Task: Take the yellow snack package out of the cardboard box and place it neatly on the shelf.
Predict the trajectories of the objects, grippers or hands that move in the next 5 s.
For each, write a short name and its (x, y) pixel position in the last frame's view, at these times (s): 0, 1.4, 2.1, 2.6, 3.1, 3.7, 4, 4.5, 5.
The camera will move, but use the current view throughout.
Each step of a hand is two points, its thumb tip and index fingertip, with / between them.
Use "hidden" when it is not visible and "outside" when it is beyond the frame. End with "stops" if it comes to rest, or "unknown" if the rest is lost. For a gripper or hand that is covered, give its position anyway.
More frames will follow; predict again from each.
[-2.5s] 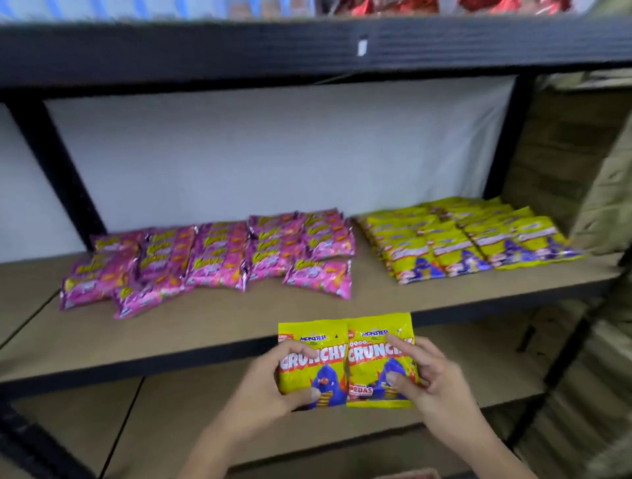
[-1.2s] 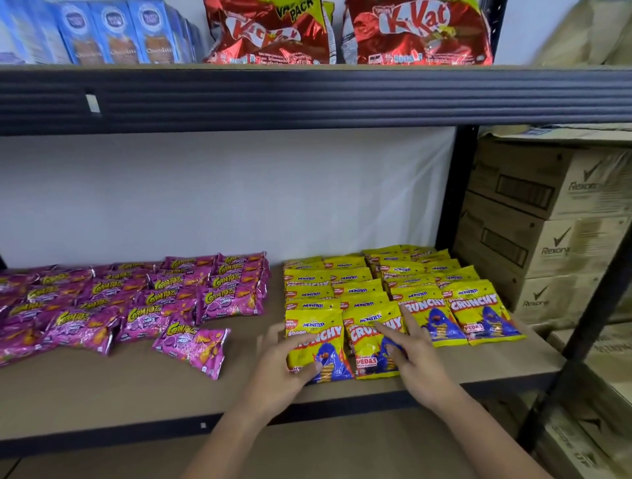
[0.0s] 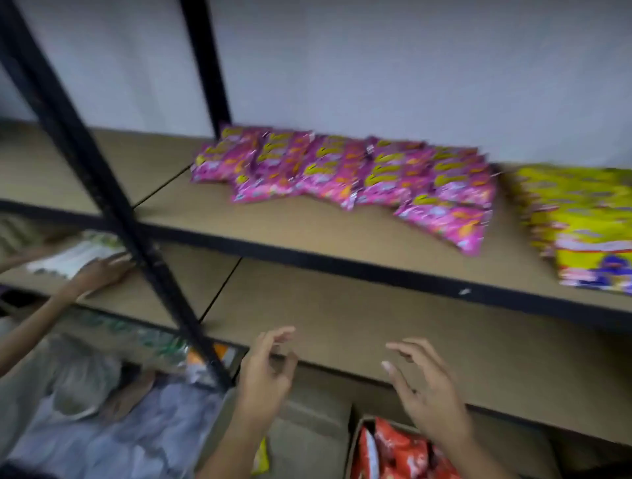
yellow Crunchy snack packet: hidden (245, 465) (249, 453) (257, 430) (281, 352) (452, 270) outside outside outside
yellow Crunchy snack packet: hidden (262, 453) (269, 435) (286, 427) (323, 362) (544, 302) outside outside outside
left hand: (292, 355)/(295, 333) (245, 467)/(238, 441) (248, 453)/(244, 446) (254, 438)/(250, 420) (278, 366)/(274, 339) (457, 285)/(453, 244) outside outside outside
right hand: (388, 364)/(387, 351) (262, 465)/(273, 446) (271, 442)/(268, 433) (291, 431)/(282, 422) (330, 370)/(319, 355) (559, 316)/(553, 289) outside outside outside

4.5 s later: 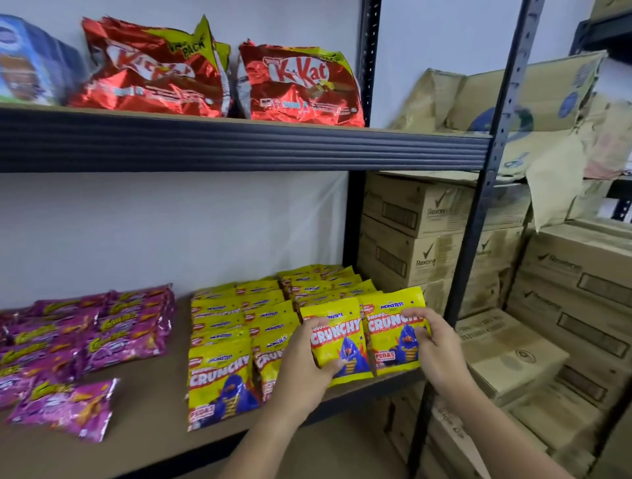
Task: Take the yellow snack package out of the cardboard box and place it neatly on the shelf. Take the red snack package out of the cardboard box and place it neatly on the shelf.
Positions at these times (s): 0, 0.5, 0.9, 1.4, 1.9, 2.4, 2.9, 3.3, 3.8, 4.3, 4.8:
left hand: (346, 359)/(329, 321) (353, 353)/(341, 319) (354, 350)/(343, 322) (355, 356)/(351, 328) (263, 467)/(269, 455) outside outside outside outside outside outside
right hand: (419, 328)/(403, 316) (386, 335)/(389, 317) (387, 334)/(381, 315) (382, 344)/(381, 326) (296, 454)/(298, 440) outside outside outside outside outside outside

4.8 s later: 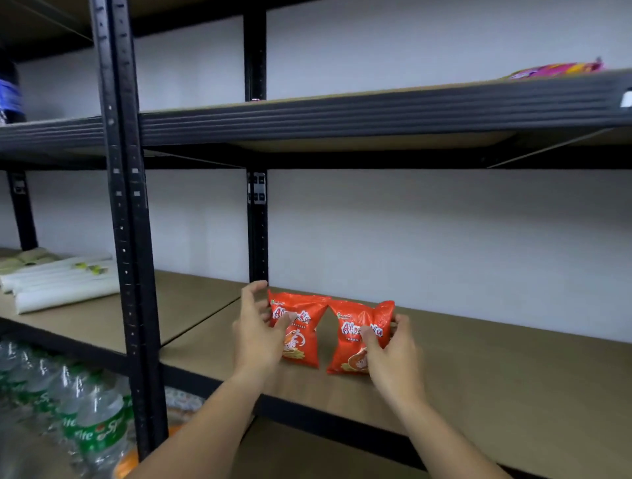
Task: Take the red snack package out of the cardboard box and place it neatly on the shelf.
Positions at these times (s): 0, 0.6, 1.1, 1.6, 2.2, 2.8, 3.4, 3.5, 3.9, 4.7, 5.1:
red prawn cracker packet: (295, 327) (288, 278) (288, 273) (282, 273) stops
red prawn cracker packet: (359, 337) (325, 284) (319, 278) stops
left hand: (295, 315)/(270, 285) (284, 273)/(282, 264) (292, 277)/(279, 253) (292, 285)/(274, 253) (289, 289)/(289, 260) (302, 284)/(300, 256) (514, 419)/(515, 400) outside outside outside outside
right hand: (367, 325)/(380, 321) (328, 276)/(342, 276) (327, 269)/(333, 265) (308, 284)/(318, 265) (308, 283)/(315, 261) (324, 296)/(340, 273) (513, 428)/(515, 406) outside/(601, 471) outside outside outside

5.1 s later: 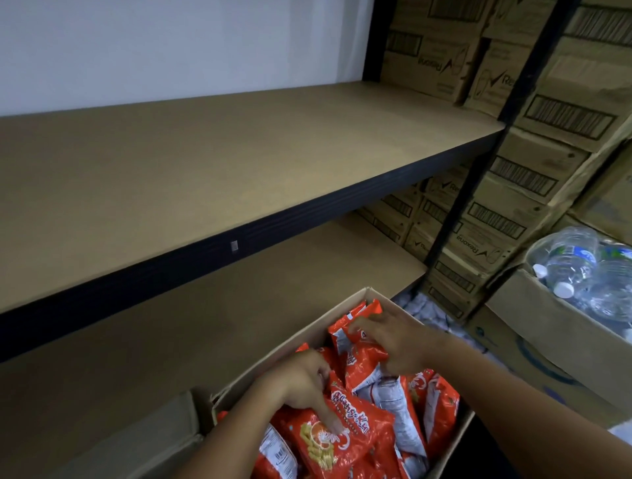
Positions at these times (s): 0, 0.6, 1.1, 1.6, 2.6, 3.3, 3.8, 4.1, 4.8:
red prawn cracker packet: (334, 429) (303, 334) outside outside outside outside outside stops
red prawn cracker packet: (365, 361) (386, 247) (72, 89) outside outside outside outside stops
left hand: (342, 432)/(322, 394) (322, 340)/(285, 232) outside outside outside outside outside (152, 143)/(147, 132) (363, 344)/(350, 333)
right hand: (379, 369)/(352, 333) (390, 282)/(386, 217) (94, 114)/(77, 8) outside outside outside outside/(16, 71) (172, 164)/(176, 142) (396, 347)/(396, 331)

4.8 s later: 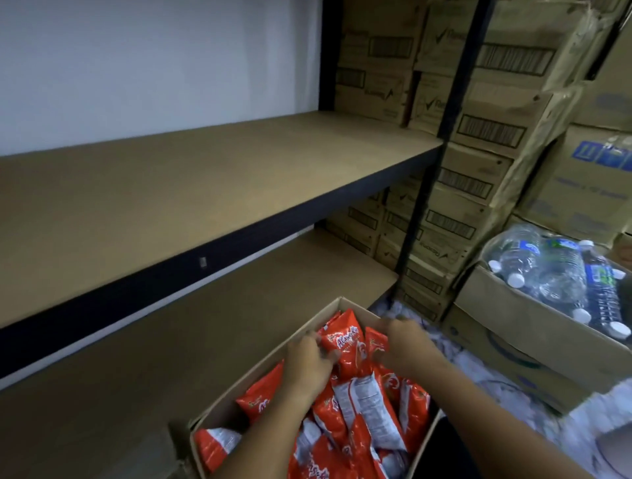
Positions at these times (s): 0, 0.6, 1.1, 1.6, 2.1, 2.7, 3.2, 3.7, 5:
red prawn cracker packet: (343, 341) (349, 331) (315, 279) (116, 174) (15, 134) (10, 115) (7, 114) outside outside
red prawn cracker packet: (377, 349) (380, 352) (379, 291) (225, 166) (105, 138) (96, 115) (93, 112) (91, 111) (95, 114)
left hand: (340, 352)/(328, 343) (343, 343)/(338, 316) (310, 295)/(311, 254) (83, 187)/(72, 117) (26, 154)/outside outside outside outside (242, 217)/(243, 198)
right hand: (371, 351)/(370, 335) (382, 366)/(375, 327) (383, 307)/(372, 249) (231, 173)/(213, 92) (124, 138)/(75, 89) (115, 122)/(73, 81) (73, 121)/(71, 66) (62, 129)/(58, 68) (266, 205)/(270, 190)

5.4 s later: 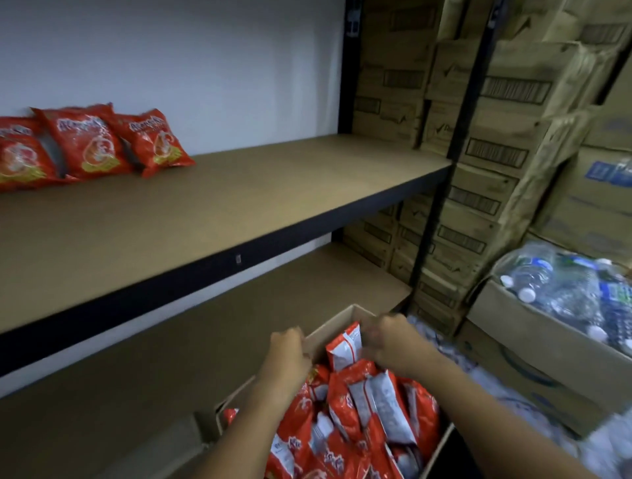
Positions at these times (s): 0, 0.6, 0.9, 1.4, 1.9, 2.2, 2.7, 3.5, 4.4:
red prawn cracker packet: (286, 386) (306, 391) (316, 374) (285, 237) (73, 193) (49, 210) (9, 194) outside outside
red prawn cracker packet: (385, 407) (388, 407) (386, 379) (357, 135) (63, 88) outside (32, 119) outside outside
left hand: (304, 352)/(305, 345) (289, 385)/(292, 378) (310, 370)/(316, 355) (289, 224)/(280, 189) (76, 155)/(77, 143) (105, 215)/(50, 160) (59, 196)/outside (13, 199)/outside outside
right hand: (358, 354)/(370, 352) (377, 404)/(368, 384) (375, 382)/(371, 357) (366, 255)/(358, 214) (218, 236)/(204, 173) (168, 238)/(175, 206) (173, 207)/(181, 134) (131, 159)/(126, 135) outside

